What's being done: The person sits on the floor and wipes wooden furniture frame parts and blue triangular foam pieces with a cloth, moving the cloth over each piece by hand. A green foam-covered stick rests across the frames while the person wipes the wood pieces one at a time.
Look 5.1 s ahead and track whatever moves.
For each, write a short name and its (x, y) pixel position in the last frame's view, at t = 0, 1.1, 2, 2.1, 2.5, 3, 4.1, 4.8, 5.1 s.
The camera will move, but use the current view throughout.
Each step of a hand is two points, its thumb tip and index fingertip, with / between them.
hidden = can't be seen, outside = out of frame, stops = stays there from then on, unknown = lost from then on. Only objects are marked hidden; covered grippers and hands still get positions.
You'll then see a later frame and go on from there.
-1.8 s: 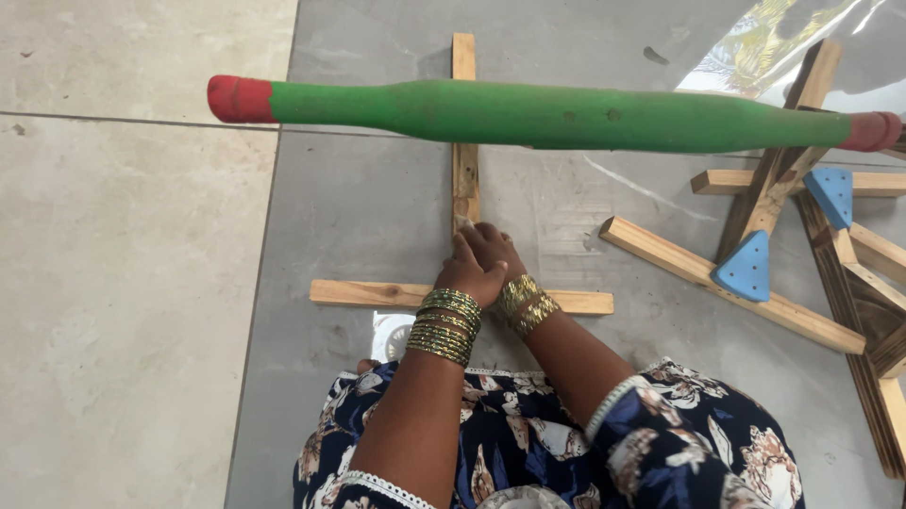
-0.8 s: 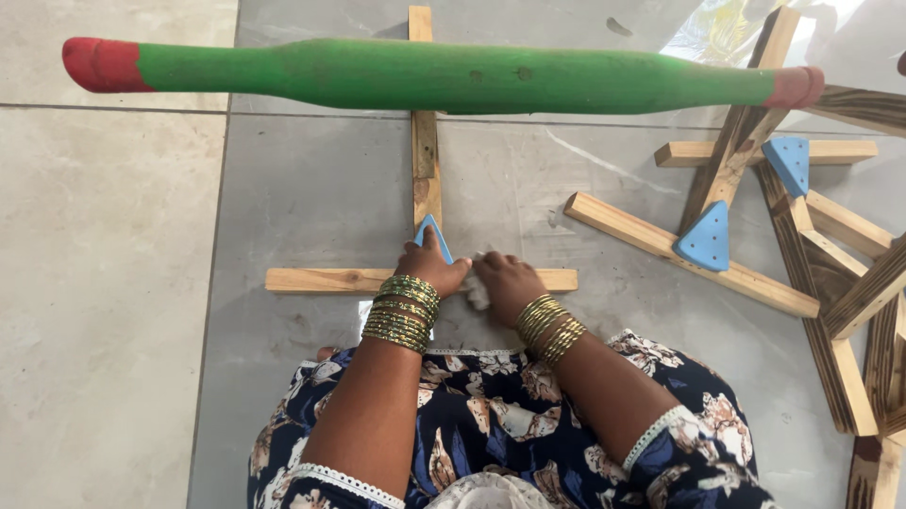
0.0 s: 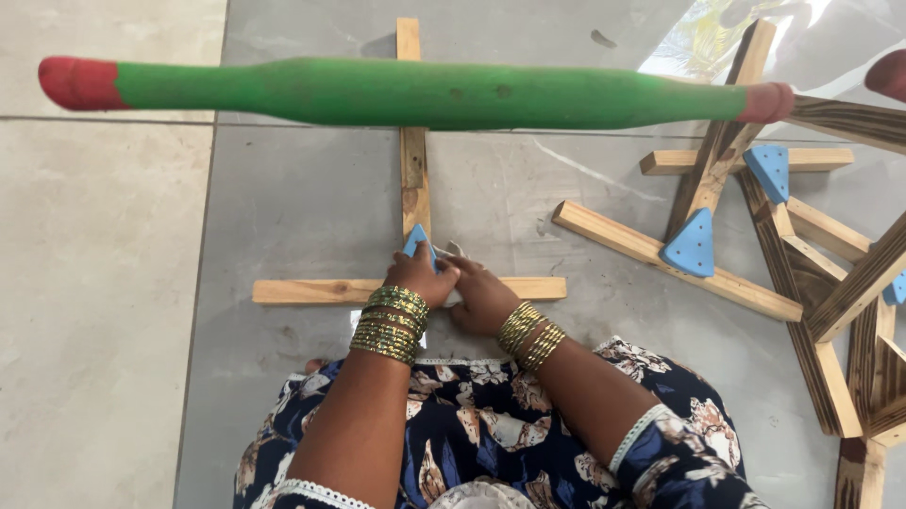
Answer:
wooden walker frame with green red-tipped handle and blue triangle: (453, 96) (481, 140) (524, 180) (523, 181) (532, 189) (507, 154) (490, 100) (463, 101) (463, 99)
off-white wiping cloth: (452, 269) (479, 267) (435, 227) (414, 152) (395, 135) (447, 245) (224, 88) (690, 98) (665, 58)
left hand: (456, 273)/(417, 237) (446, 272)/(407, 230) (455, 273)/(416, 235) (453, 274)/(419, 233) (465, 277)/(422, 236) (463, 281)/(446, 262) (460, 282)/(437, 240) (459, 290)/(431, 246) (463, 291)/(440, 249)
right hand: (455, 309)/(441, 262) (480, 280)/(485, 274) (430, 222)/(420, 197) (413, 201)/(400, 180) (383, 174)/(372, 147) (453, 269)/(443, 223) (224, 134)/(148, 73) (664, 103)/(696, 57) (633, 39)/(638, 38)

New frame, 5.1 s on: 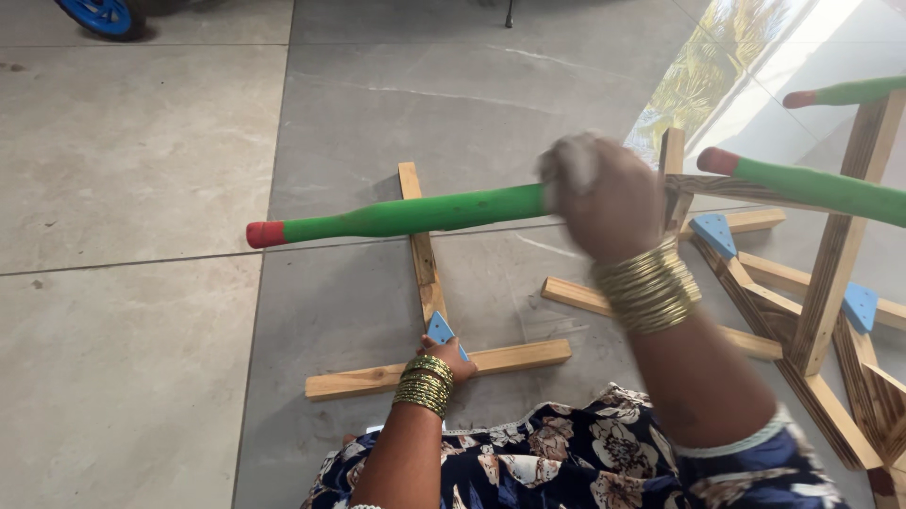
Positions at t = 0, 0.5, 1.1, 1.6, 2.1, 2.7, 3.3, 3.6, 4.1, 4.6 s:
wooden walker frame with green red-tipped handle and blue triangle: (456, 211) (477, 208) (535, 198) (518, 208) (519, 211) (491, 218) (503, 214) (511, 208) (516, 211) (526, 204)
off-white wiping cloth: (573, 167) (308, 218) (432, 215) (344, 259) (226, 412) (500, 198) (695, 147) (661, 156) (642, 171) (384, 242)
left hand: (476, 369)/(452, 335) (477, 352)/(453, 318) (489, 374)/(464, 338) (487, 366)/(461, 331) (491, 370)/(461, 334) (482, 375)/(462, 343) (484, 376)/(463, 343) (480, 379)/(461, 344) (487, 353)/(471, 315) (374, 309)/(388, 240)
right hand: (550, 159)/(554, 158) (249, 259)/(214, 233) (402, 246)/(397, 199) (359, 308)/(351, 269) (265, 426)/(204, 390) (493, 224)/(509, 175) (668, 162)/(695, 141) (662, 146)/(680, 128) (635, 165)/(658, 138) (381, 289)/(364, 242)

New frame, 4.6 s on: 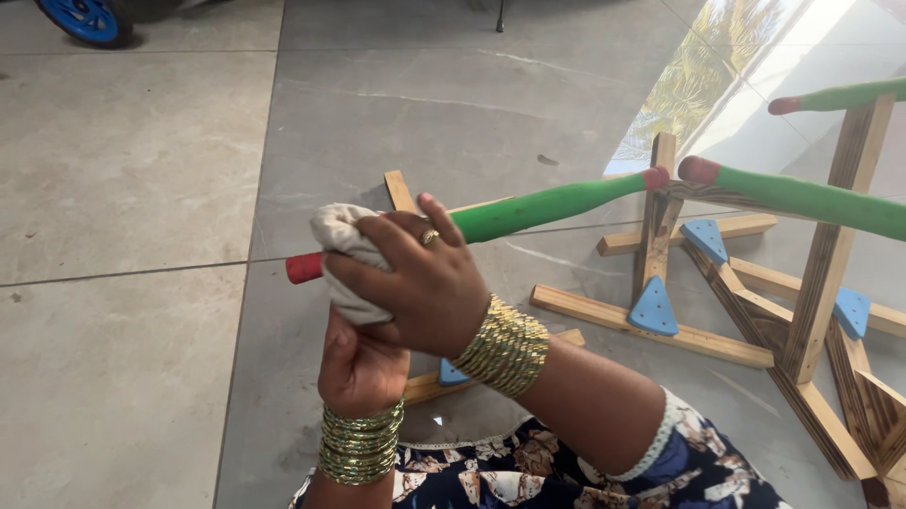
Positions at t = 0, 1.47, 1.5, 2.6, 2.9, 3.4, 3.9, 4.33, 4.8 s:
wooden walker frame with green red-tipped handle and blue triangle: (503, 216) (499, 220) (499, 219) (507, 226) (512, 227) (516, 242) (515, 240) (494, 229) (494, 220)
off-white wiping cloth: (354, 257) (422, 219) (431, 214) (423, 264) (446, 260) (475, 198) (514, 208) (587, 225) (477, 216)
left hand: (343, 328)/(362, 253) (351, 332)/(301, 253) (351, 332)/(302, 253) (375, 356)/(305, 275) (376, 353)/(310, 278) (478, 331)/(454, 266) (482, 335)/(455, 272) (467, 329)/(438, 260) (433, 309)/(400, 253)
right hand: (352, 306)/(331, 258) (444, 283)/(432, 268) (442, 278)/(426, 258) (431, 284)/(425, 273) (448, 256)/(444, 245) (473, 235)/(462, 228) (547, 264)/(533, 247) (574, 254)/(571, 227) (463, 240)/(453, 203)

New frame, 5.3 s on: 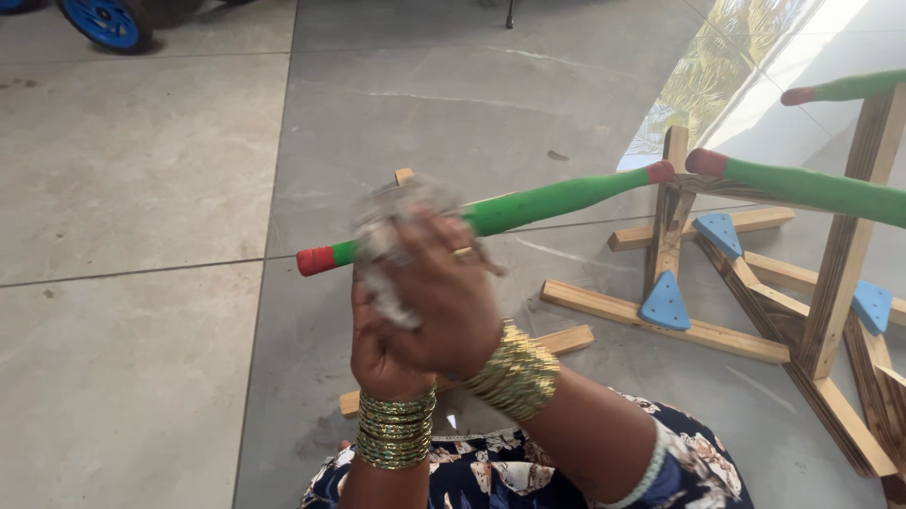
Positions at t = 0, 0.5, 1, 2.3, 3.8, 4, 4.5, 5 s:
wooden walker frame with green red-tipped handle and blue triangle: (510, 212) (501, 214) (501, 214) (515, 212) (518, 231) (528, 234) (553, 251) (535, 242)
off-white wiping cloth: (403, 240) (571, 197) (628, 193) (362, 239) hidden (445, 254) (433, 275) (451, 307)
left hand: (364, 308)/(371, 243) (365, 322)/(360, 242) (363, 323)/(354, 242) (337, 330)/(339, 259) (452, 301)/(431, 244) (431, 290)/(415, 247) (463, 300)/(459, 275) (450, 309)/(443, 290)
right hand: (373, 310)/(373, 243) (554, 210)/(558, 177) (602, 219)/(613, 183) (337, 310)/(321, 290) (456, 266)/(448, 257) (451, 266)/(451, 260) (431, 296)/(428, 284) (458, 317)/(452, 298)

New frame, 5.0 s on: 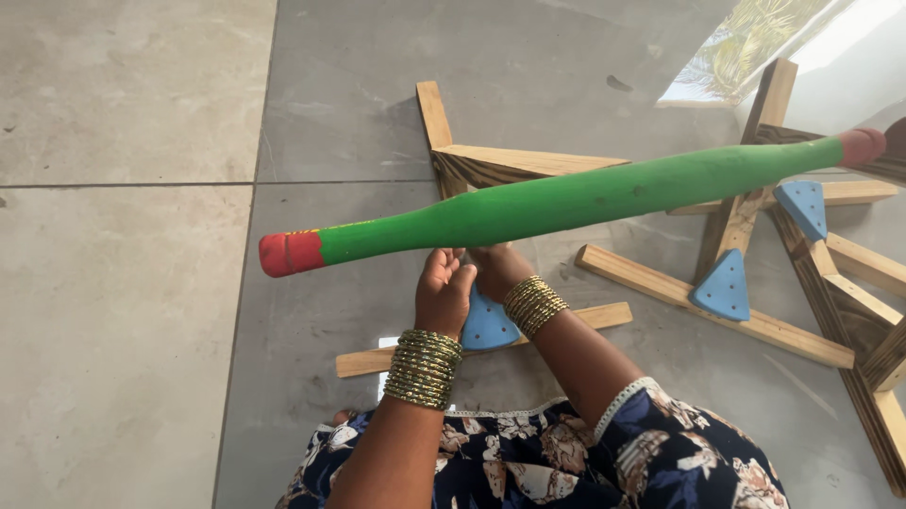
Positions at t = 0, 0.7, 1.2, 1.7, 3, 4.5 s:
wooden walker frame with green red-tipped handle and blue triangle: (583, 198) (582, 170) (584, 157) (561, 146) (545, 154) (559, 155)
off-white wiping cloth: (469, 257) (476, 276) (508, 353) (497, 349) (523, 362) (507, 285)
left hand: (471, 268)/(464, 242) (471, 280)/(473, 283) (481, 288)/(470, 286) (484, 287)/(479, 286) (484, 289)/(478, 288) (501, 294)/(472, 275)
right hand: (476, 270)/(471, 248) (493, 314)/(475, 285) (535, 370)/(510, 341) (513, 380)/(499, 353) (541, 391)/(523, 369) (508, 329)/(513, 276)

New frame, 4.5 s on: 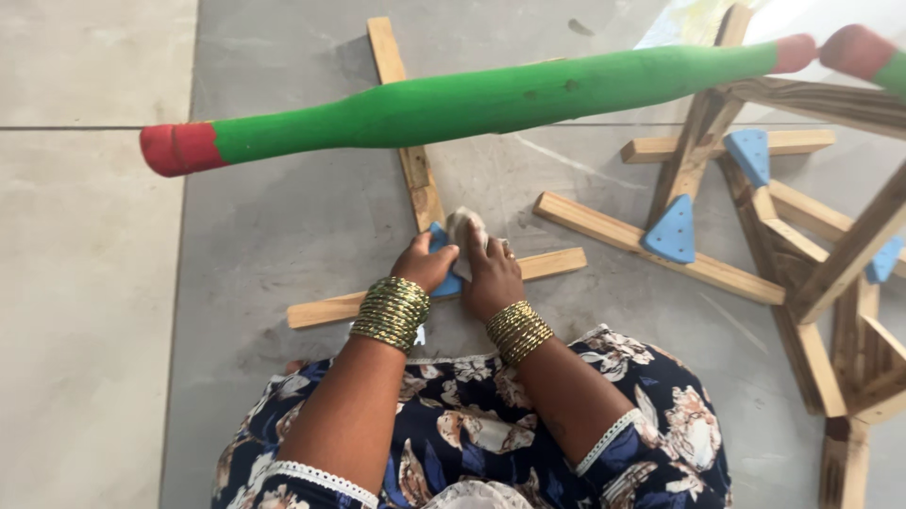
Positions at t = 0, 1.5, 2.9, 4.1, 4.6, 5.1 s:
wooden walker frame with green red-tipped handle and blue triangle: (517, 98) (497, 100) (566, 133) (598, 137) (577, 166) (576, 140)
off-white wiping cloth: (466, 235) (469, 257) (420, 227) (434, 215) (404, 152) (401, 144)
left hand: (459, 243)/(431, 226) (456, 292)/(425, 242) (469, 279)/(434, 213) (480, 296)/(471, 277) (485, 298)/(470, 252) (486, 295)/(469, 255)
right hand: (468, 279)/(472, 225) (477, 287)/(462, 251) (426, 243)/(417, 224) (449, 231)/(432, 204) (402, 171)/(410, 132) (450, 178)/(430, 160)

